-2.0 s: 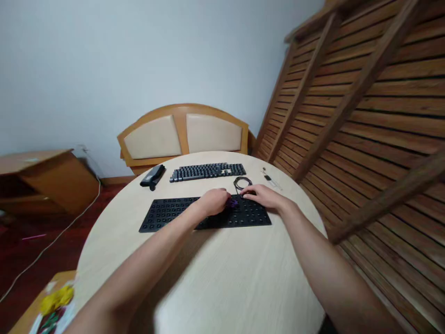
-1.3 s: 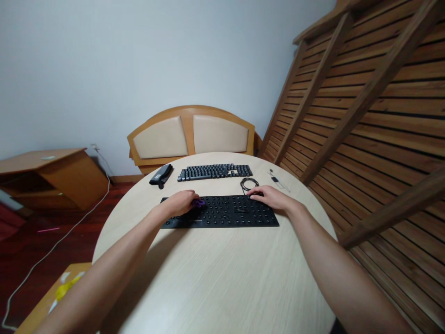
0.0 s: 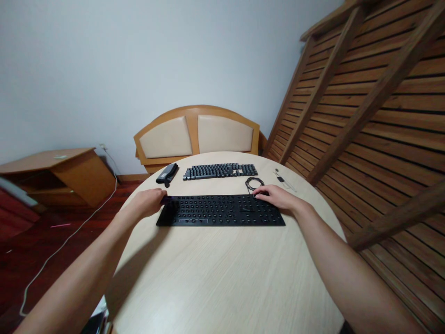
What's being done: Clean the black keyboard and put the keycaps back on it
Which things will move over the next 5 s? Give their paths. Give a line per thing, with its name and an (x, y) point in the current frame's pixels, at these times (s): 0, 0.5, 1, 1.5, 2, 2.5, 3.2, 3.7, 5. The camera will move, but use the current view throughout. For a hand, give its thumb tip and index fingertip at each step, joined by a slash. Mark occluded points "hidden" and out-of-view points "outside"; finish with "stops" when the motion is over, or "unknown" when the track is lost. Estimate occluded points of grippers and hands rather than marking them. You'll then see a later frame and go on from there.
purple cleaning cloth: (164, 199) (224, 204) (233, 214) (222, 213) (225, 212) (220, 211) (176, 210) (155, 211) (250, 220)
left hand: (164, 201)/(164, 203) (219, 206)/(226, 202) (226, 214)/(232, 213) (214, 213)/(221, 211) (218, 213)/(223, 212) (211, 211)/(219, 211) (170, 212)/(180, 209) (151, 214)/(158, 212) (242, 220)/(246, 219)
right hand: (255, 197)/(251, 196) (256, 197)/(251, 196) (255, 197)/(250, 195) (254, 197)/(250, 196) (248, 198)/(245, 195) (237, 213)/(233, 196) (239, 214)/(234, 196) (239, 214)/(234, 196) (243, 206)/(238, 197)

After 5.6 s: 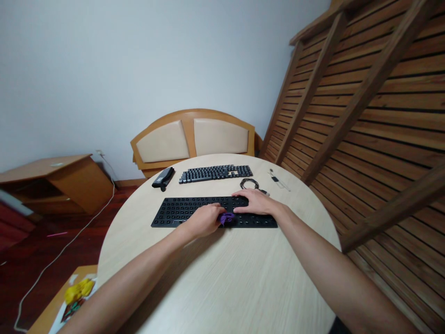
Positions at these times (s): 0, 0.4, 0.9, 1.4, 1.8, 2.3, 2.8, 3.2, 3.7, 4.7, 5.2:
purple cleaning cloth: (227, 218) (217, 217) (193, 217) (165, 217) (153, 216) (159, 220) (196, 225) (224, 228) (231, 200) (234, 227) (248, 197)
left hand: (218, 219)/(225, 219) (209, 218)/(217, 217) (189, 218)/(196, 217) (168, 219)/(169, 220) (153, 218)/(152, 221) (153, 225)/(154, 224) (189, 229)/(190, 227) (218, 229)/(220, 227) (224, 202)/(229, 199) (230, 223)/(230, 224) (243, 196)/(247, 195)
right hand: (234, 211)/(231, 197) (233, 214)/(230, 197) (234, 214)/(230, 198) (233, 214)/(229, 198) (233, 214)/(229, 197) (234, 214)/(230, 198) (234, 214)/(230, 198) (234, 215)/(229, 198) (242, 193)/(234, 191) (246, 190)/(239, 191) (251, 196)/(250, 197)

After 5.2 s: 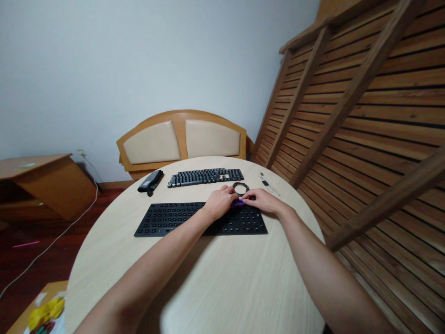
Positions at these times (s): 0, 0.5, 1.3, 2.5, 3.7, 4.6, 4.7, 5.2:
purple cleaning cloth: (238, 202) (240, 215) (215, 217) (248, 205) (258, 203) (254, 208) (258, 205) (239, 217)
left hand: (233, 201)/(238, 200) (238, 212)/(237, 212) (218, 214)/(216, 213) (226, 236)/(221, 211) (227, 240)/(221, 211) stops
right hand: (242, 202)/(240, 202) (242, 204)/(240, 204) (229, 205)/(225, 205) (249, 209)/(243, 210) (255, 206)/(257, 210) (251, 213)/(255, 215) (256, 214)/(259, 215) (237, 220)/(233, 220)

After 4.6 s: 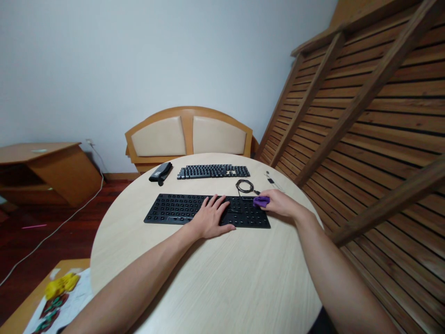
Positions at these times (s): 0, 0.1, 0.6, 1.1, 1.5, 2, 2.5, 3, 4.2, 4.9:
purple cleaning cloth: (261, 201) (265, 200) (247, 209) (256, 205) (264, 203) (261, 203) (248, 211) (253, 210) (264, 207) (263, 205)
left hand: (236, 229)/(230, 203) (236, 228)/(230, 203) (236, 228)/(230, 202) (236, 229)/(230, 203) (235, 227)/(230, 203) (231, 227)/(230, 204) (231, 226)/(230, 204) (228, 226)/(228, 207) stops
right hand: (258, 206)/(261, 208) (263, 207)/(265, 208) (245, 211)/(241, 211) (254, 210)/(255, 213) (263, 210)/(264, 211) (260, 210)/(262, 210) (248, 214)/(249, 216) (249, 213)/(246, 211) (264, 214)/(260, 213) (262, 212)/(261, 212)

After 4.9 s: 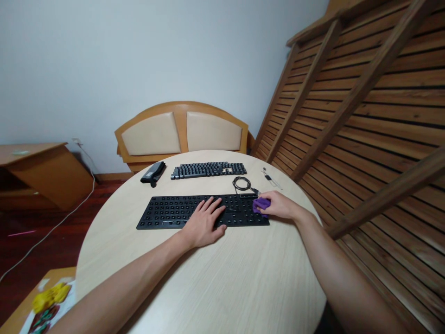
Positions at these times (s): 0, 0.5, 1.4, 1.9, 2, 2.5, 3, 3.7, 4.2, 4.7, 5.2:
purple cleaning cloth: (261, 204) (260, 203) (261, 203) (261, 201) (261, 204) (286, 214) (287, 207) (271, 199) (271, 202) (266, 197) (257, 206)
left hand: (224, 227)/(225, 208) (226, 226)/(226, 207) (229, 225)/(226, 205) stops
right hand: (260, 212)/(259, 211) (259, 210)/(258, 210) (258, 209)/(260, 209) (259, 208)/(258, 208) (258, 207)/(257, 208) (279, 211)/(278, 211) (282, 203)/(282, 206) (266, 199)/(266, 201) (269, 202)/(269, 205) (264, 196)/(260, 196) (257, 205)/(252, 206)

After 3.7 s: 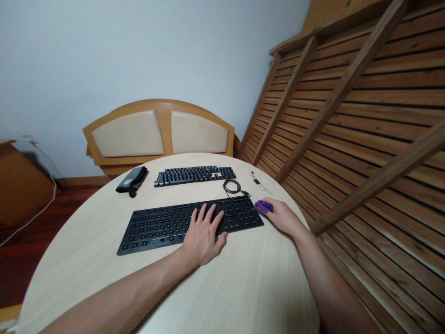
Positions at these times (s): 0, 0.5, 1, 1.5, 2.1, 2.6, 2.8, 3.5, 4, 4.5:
purple cleaning cloth: (263, 207) (263, 210) (257, 204) (250, 216) (246, 213) (243, 232) (236, 239) (240, 239) (207, 240) (219, 249)
left hand: (224, 233)/(223, 212) (224, 233)/(223, 212) (223, 232)/(219, 214) (223, 234)/(220, 215) (222, 235)/(219, 215) (220, 238)/(217, 213) (196, 242)/(196, 206) (184, 231)/(187, 207) stops
right hand: (258, 207)/(257, 208) (261, 210)/(260, 212) (255, 203)/(251, 203) (251, 214)/(244, 216) (246, 214)/(243, 217) (246, 231)/(243, 233) (242, 237)/(233, 236) (247, 238)/(239, 237) (212, 235)/(207, 234) (217, 245)/(212, 244)

